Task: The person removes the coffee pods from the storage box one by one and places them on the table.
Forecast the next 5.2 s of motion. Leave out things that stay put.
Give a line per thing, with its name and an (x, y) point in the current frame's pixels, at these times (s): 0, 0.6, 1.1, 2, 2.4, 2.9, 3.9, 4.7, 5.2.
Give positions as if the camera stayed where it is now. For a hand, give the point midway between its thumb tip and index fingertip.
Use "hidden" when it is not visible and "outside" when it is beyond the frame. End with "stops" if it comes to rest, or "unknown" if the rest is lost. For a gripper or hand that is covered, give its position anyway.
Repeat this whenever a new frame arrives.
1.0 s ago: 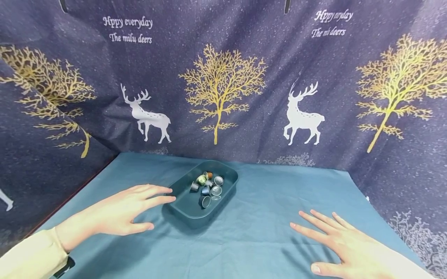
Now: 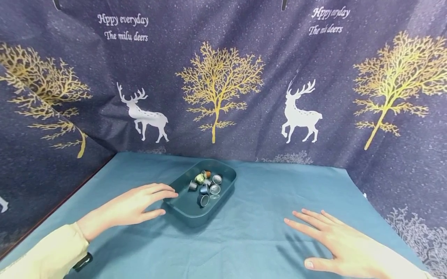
dark teal storage box: (199, 192) (199, 192) (199, 192) (199, 192) (200, 191) (199, 192) (194, 198) (193, 203) (190, 208)
left hand: (171, 206) (173, 191) (168, 182) (170, 181) (170, 184) (168, 187) (161, 199) (159, 211) (155, 217)
right hand: (296, 244) (291, 237) (285, 232) (277, 226) (270, 222) (267, 221) (262, 219) (261, 218) (257, 216)

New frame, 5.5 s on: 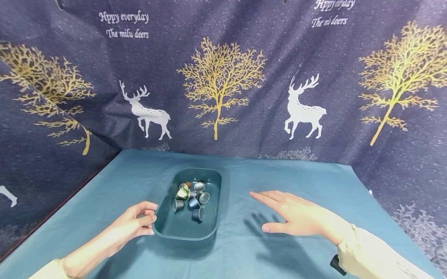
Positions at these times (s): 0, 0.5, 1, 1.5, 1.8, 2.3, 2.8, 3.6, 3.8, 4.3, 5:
right hand: (256, 211) (251, 206) (247, 205) (233, 196) (216, 184) (192, 175) (181, 177) (172, 181) (172, 182) (176, 185) (181, 190)

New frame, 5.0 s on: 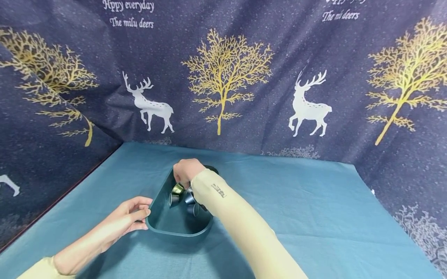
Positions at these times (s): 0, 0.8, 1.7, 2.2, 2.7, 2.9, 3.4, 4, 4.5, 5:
orange coffee pod: hidden (186, 183) (185, 173) (191, 171) (214, 165) (221, 166) (235, 173) (240, 186) (241, 191) (239, 191)
right hand: (184, 185) (182, 182) (182, 171) (189, 168) (214, 162) (222, 163) (236, 171) (243, 184) (243, 189) (242, 190)

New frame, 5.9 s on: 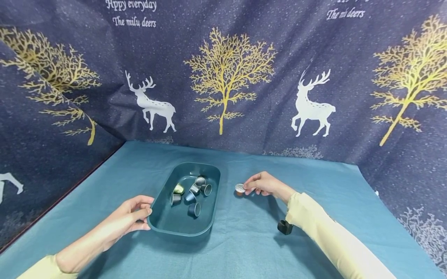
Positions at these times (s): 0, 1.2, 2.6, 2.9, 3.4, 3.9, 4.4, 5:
right hand: (243, 188) (244, 181) (214, 169) (205, 169) (190, 173) (175, 186) (170, 195) (172, 197)

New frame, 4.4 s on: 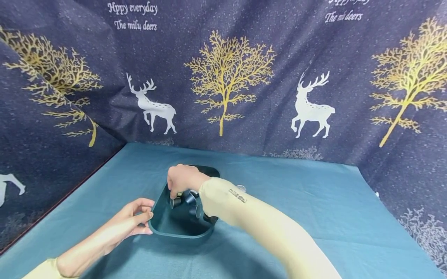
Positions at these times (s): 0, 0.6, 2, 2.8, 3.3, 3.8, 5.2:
dark grey coffee pod: (176, 202) (175, 201) (175, 199) (189, 188) (212, 181) (235, 181) (255, 192)
right hand: (170, 196) (172, 198) (177, 194) (191, 184) (216, 177) (238, 179) (259, 191)

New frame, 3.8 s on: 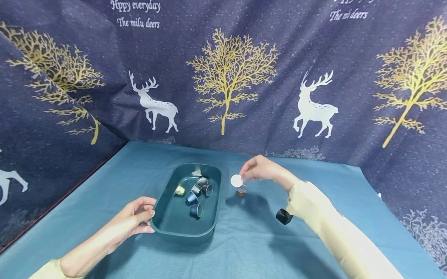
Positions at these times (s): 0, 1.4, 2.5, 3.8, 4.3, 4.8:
dark grey coffee pod: (237, 181) (257, 191) stops
right hand: (240, 179) (261, 190) (261, 188) (248, 172) (215, 163) (187, 163)

